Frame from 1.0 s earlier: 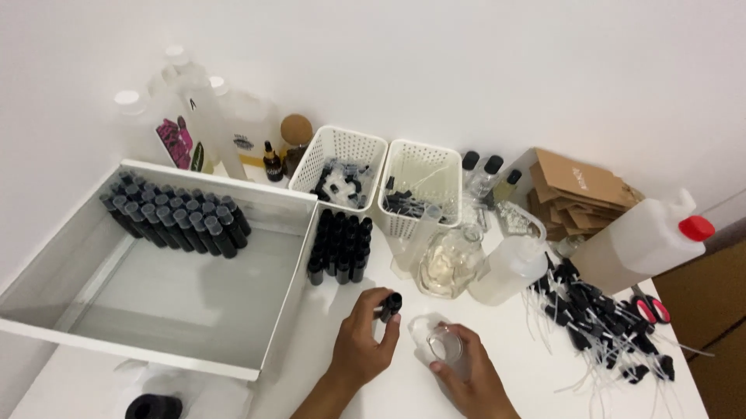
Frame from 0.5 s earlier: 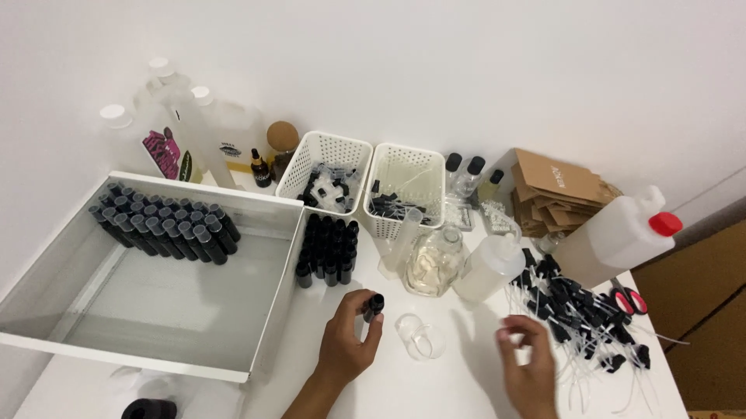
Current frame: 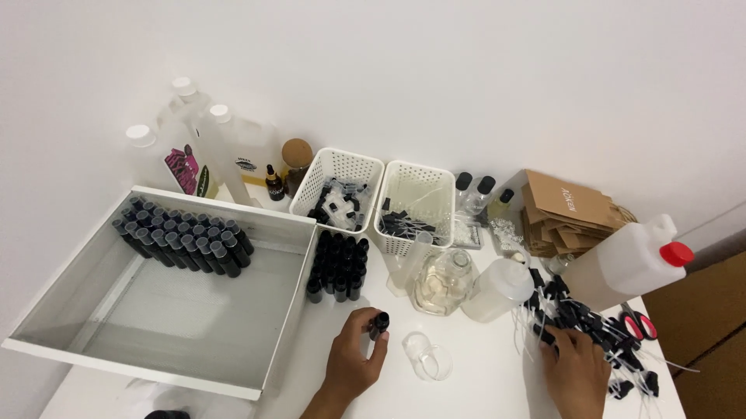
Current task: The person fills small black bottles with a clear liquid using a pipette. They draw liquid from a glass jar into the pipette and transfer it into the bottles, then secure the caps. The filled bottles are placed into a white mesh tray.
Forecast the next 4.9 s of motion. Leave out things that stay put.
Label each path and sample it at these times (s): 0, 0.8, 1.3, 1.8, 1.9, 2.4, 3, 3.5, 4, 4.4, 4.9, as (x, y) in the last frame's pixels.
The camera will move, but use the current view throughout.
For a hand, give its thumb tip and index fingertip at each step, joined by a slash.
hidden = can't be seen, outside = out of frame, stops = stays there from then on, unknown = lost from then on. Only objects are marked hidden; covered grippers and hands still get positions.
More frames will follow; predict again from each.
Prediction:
small black bottle: (378, 326) (377, 326) (378, 326) (379, 325) (378, 324) (387, 331) (378, 332) (376, 338) (376, 342) (377, 338) (372, 337)
black spray cap with dip tube: (545, 335) (550, 348) (551, 354) (485, 321) (478, 318) (421, 320) (402, 322) (399, 327) (400, 329) (401, 331) (394, 330)
right hand: (545, 348)/(551, 327) (551, 355)/(543, 334) (541, 358)/(539, 336) (477, 328)/(491, 315) (470, 325)/(483, 311) (413, 331)/(415, 313) (394, 331)/(392, 317) (388, 333)/(394, 331) (385, 329)/(414, 353) (400, 339)/(396, 326) (389, 341)/(384, 324)

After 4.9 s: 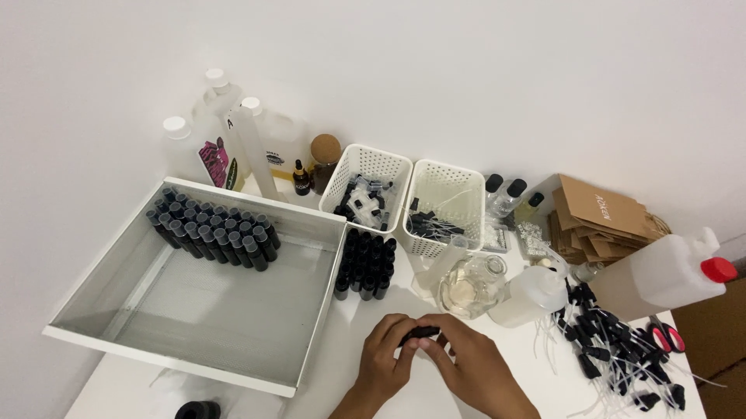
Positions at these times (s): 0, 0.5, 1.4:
small black bottle: (407, 338) (408, 334) (423, 352)
black spray cap with dip tube: (428, 332) (428, 325) (444, 338)
left hand: (413, 338)/(418, 323) (415, 334)/(421, 322) (428, 367)/(443, 345)
right hand: (423, 342)/(417, 325) (423, 334)/(427, 311) (437, 344)/(428, 339)

